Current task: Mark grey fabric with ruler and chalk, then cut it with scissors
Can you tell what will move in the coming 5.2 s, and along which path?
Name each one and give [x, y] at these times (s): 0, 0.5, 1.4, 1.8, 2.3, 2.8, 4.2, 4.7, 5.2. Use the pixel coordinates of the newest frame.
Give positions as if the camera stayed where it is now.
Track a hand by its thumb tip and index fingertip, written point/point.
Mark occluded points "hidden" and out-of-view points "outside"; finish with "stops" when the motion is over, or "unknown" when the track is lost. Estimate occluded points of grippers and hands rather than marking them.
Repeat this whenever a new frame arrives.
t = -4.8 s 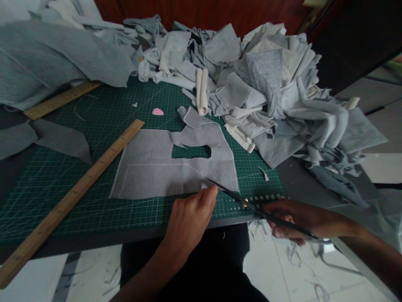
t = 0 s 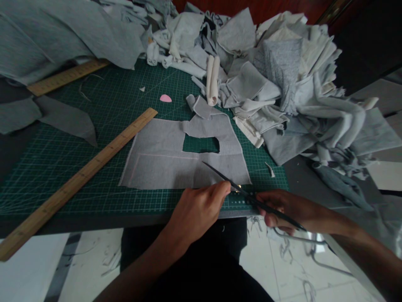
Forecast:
black scissors: [252, 199] [252, 199] [247, 195] [247, 195] [245, 192] [244, 192] [254, 193] [262, 186] [271, 180]
left hand: [227, 190]/[227, 194] [227, 191]/[227, 195] [226, 194]/[230, 196] [225, 194]/[230, 196] [227, 199]/[229, 203] [227, 199]/[229, 203] [227, 201]/[229, 205] [221, 207]/[225, 211] [221, 208]/[225, 214]
right hand: [260, 223]/[266, 219] [255, 221]/[265, 218] [253, 216]/[259, 215] [250, 217]/[259, 213] [248, 212]/[258, 212] [248, 216]/[257, 212] [266, 213]/[266, 211] unknown

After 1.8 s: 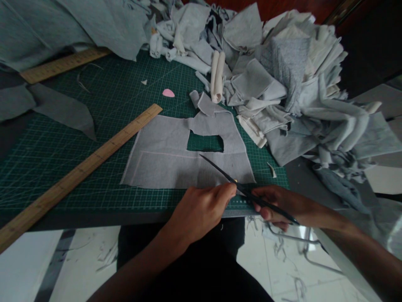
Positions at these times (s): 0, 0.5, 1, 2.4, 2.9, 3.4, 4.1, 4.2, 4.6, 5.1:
black scissors: [249, 195] [247, 192] [246, 192] [256, 193] [265, 187] [274, 180] [243, 168] [243, 168] [241, 168] [239, 169]
grey fabric piece with chalk lines: [190, 159] [193, 161] [193, 162] [195, 162] [186, 157] [187, 157] [181, 156] stops
left hand: [228, 193]/[233, 195] [229, 198]/[231, 203] [229, 198]/[231, 202] [229, 201]/[231, 205] [224, 207]/[228, 210] [224, 207]/[227, 214] [228, 214]/[228, 218] stops
right hand: [252, 217]/[260, 213] [251, 212]/[260, 212] [251, 216]/[259, 212] [269, 213]/[267, 211] unknown

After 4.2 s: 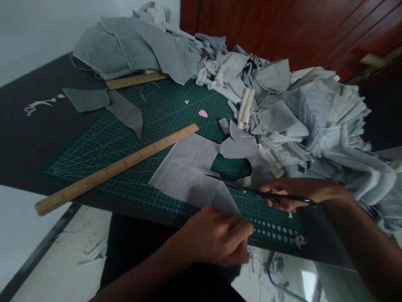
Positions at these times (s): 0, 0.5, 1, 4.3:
black scissors: [259, 193] [258, 193] [256, 193] [243, 196]
left hand: [239, 235]/[240, 240] [238, 233]/[239, 241] [238, 233]/[240, 241] [242, 242]/[242, 243]
right hand: [278, 213]/[272, 208] [272, 216]/[274, 208] [274, 215]/[273, 206] [254, 220]/[256, 215]

